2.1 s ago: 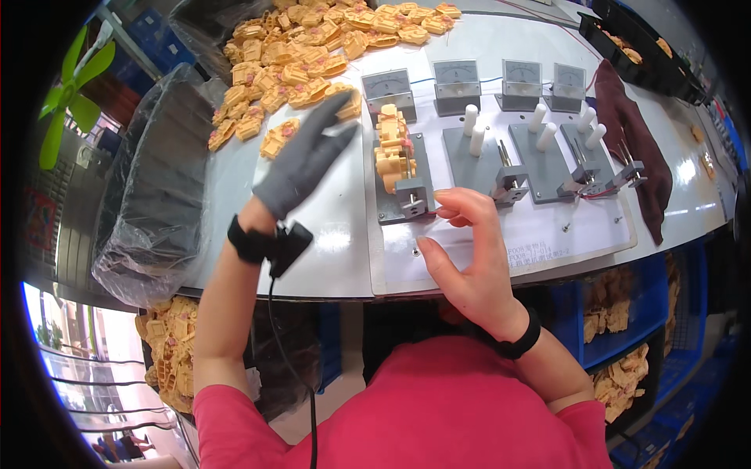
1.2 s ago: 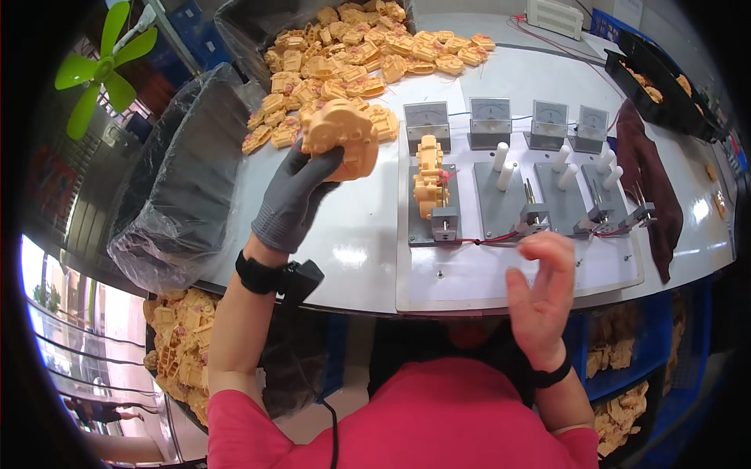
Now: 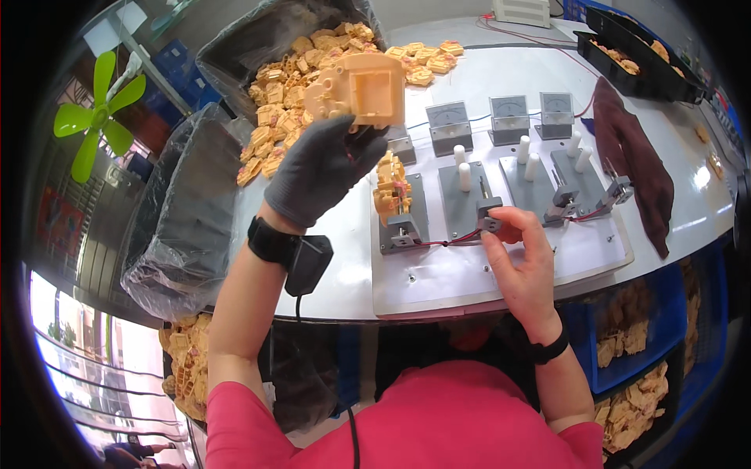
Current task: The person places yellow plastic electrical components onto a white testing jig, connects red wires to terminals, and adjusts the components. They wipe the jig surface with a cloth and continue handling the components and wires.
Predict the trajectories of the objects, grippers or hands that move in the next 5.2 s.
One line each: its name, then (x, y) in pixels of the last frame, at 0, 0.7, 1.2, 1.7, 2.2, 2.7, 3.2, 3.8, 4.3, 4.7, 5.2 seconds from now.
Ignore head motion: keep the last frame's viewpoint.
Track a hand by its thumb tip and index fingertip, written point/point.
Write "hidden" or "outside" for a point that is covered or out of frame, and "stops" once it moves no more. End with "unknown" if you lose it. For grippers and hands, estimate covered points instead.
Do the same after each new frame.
yellow plastic component: (358, 90) (411, 115) (478, 140) (499, 153) (477, 168) (464, 171) stops
left hand: (364, 147)/(370, 116) (399, 141)/(400, 96) (478, 143)/(490, 130) (508, 153)/(512, 144) (467, 131)/(471, 121) (343, 276)/(336, 258) (354, 259)/(353, 257) (331, 268)/(332, 256) (333, 262)/(333, 253) (336, 262)/(331, 251) (341, 158)/(331, 138)
right hand: (487, 239)/(494, 214) (484, 245)/(495, 233) (526, 232)/(528, 218) (519, 210)/(519, 202) (517, 210)/(527, 191) (545, 190)/(555, 170) (550, 188)/(550, 186) (545, 190)/(537, 182) (532, 195)/(527, 182) (532, 198)/(527, 186) (552, 236)/(543, 218)

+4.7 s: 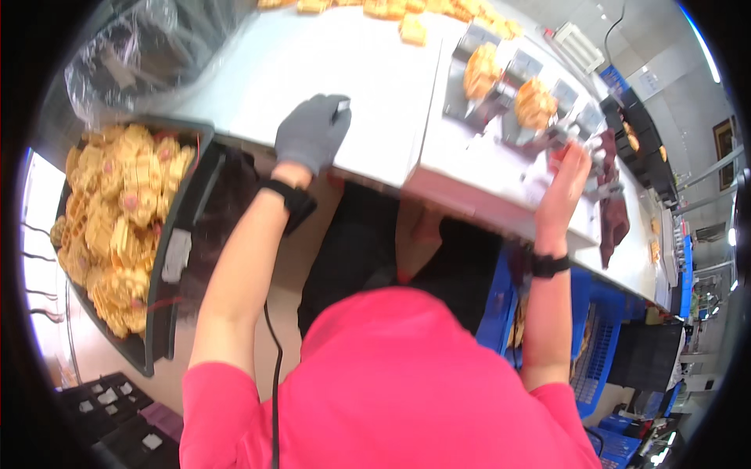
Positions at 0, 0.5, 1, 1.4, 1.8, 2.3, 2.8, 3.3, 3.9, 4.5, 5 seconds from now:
yellow plastic component: (413, 30) (413, 30) (368, 48) (395, 11) (562, 94) (591, 139) (593, 132) (563, 76) (569, 84) (582, 135) (574, 135)
left hand: (346, 111)/(342, 101) (401, 31)/(394, 12) (389, 46)/(374, 20) outside (583, 63)/(560, 54) (595, 122)/(589, 118) (563, 125)/(610, 101) (545, 66)/(568, 56) (592, 75)/(578, 68) (570, 138)/(591, 143) (547, 69)/(569, 48)
right hand: (575, 150)/(565, 144) (575, 184)/(563, 172) (575, 184)/(561, 168) (571, 179)/(562, 164) (549, 160)/(591, 126) (574, 172)/(607, 148) (586, 175)/(612, 151) (575, 181)/(589, 169) (574, 182)/(590, 174) (576, 183)/(586, 182) (580, 186)/(599, 179)

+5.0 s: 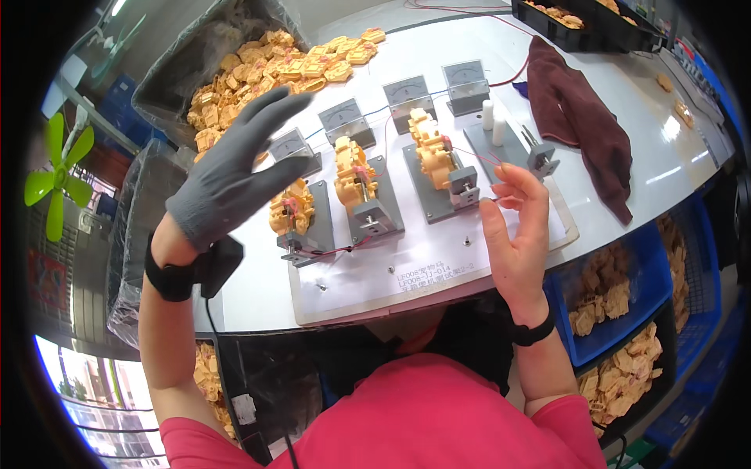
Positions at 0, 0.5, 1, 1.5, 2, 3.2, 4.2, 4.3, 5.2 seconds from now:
dark maroon cloth: (580, 120) (580, 120) (580, 120) (606, 73) outside outside (410, 84) (409, 83) (589, 3)
left hand: (297, 166)/(305, 99) (254, 214)/(247, 194) (286, 273)/(278, 238) (256, 222)/(252, 201) (254, 172)/(245, 159) (296, 199)/(277, 163) (295, 205)/(279, 171) (295, 206)/(280, 172) unknown
right hand: (481, 206)/(506, 170) (492, 207)/(507, 176) (591, 112)/(605, 93) (659, 62)/(651, 45) unknown

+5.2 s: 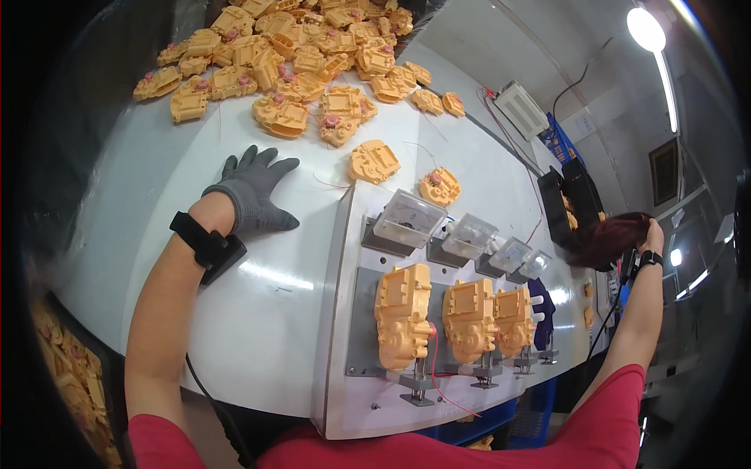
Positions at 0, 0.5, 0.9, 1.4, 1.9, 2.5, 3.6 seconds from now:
dark maroon cloth: (608, 239) (401, 81) (308, 63) (613, 93) (604, 274) (461, 75) (625, 220)
right hand: (650, 213)/(645, 211) (411, 92)/(406, 93) outside (702, 155)/(699, 152) (666, 288)/(664, 283) (474, 65)/(467, 60) (706, 204)/(701, 204)

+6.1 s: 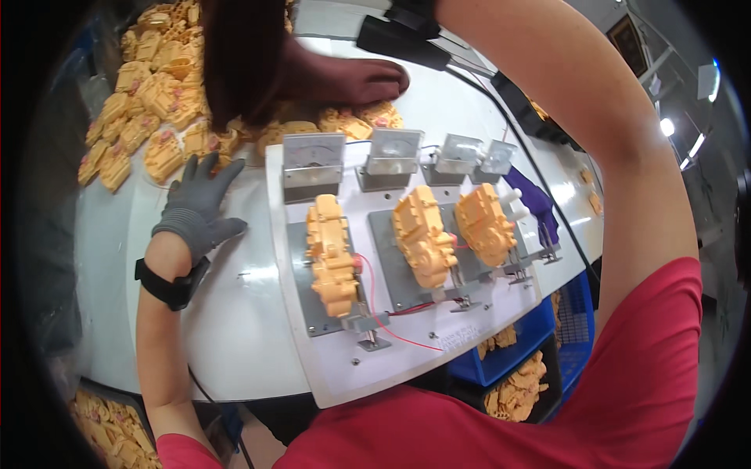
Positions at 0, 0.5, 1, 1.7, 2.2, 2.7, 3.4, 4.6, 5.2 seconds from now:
dark maroon cloth: (276, 64) (317, 28) (607, 150) (546, 210) stops
yellow plastic component: (344, 123) (344, 123) (344, 123) (344, 123) (324, 128) (159, 237) stops
left hand: (231, 231)/(233, 163) (233, 222)/(236, 152) (192, 180)/(204, 126) (361, 99)/(367, 88) (293, 150)/(321, 125) (207, 156)/(221, 110) (322, 110)/(337, 91) (154, 228)/(145, 176) (269, 343)/(267, 312)

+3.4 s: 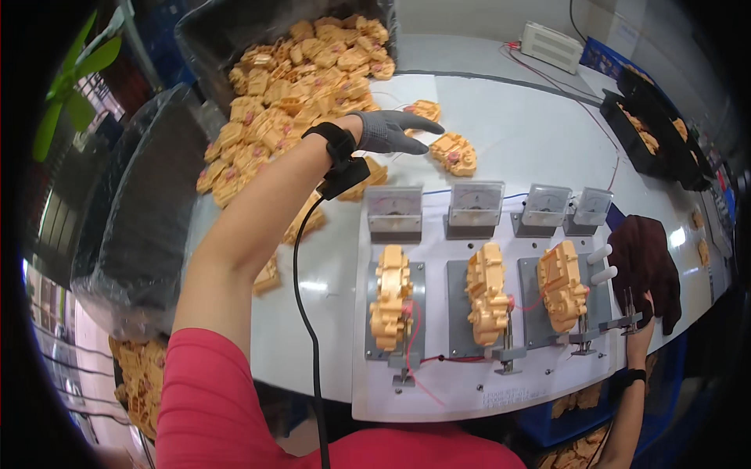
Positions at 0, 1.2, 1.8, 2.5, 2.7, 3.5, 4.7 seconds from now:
left hand: (423, 155)/(439, 134) (262, 241)/(257, 200) (339, 353)/(345, 328) (349, 359)/(339, 323) (351, 360)/(342, 325) (350, 359)/(351, 329) (396, 392)/(398, 380)
right hand: (635, 309)/(645, 296) (630, 304)/(649, 284) (618, 363)/(620, 355) (557, 364)/(556, 358) (556, 368)/(558, 361) (559, 367)/(562, 358) (502, 389)/(499, 385)

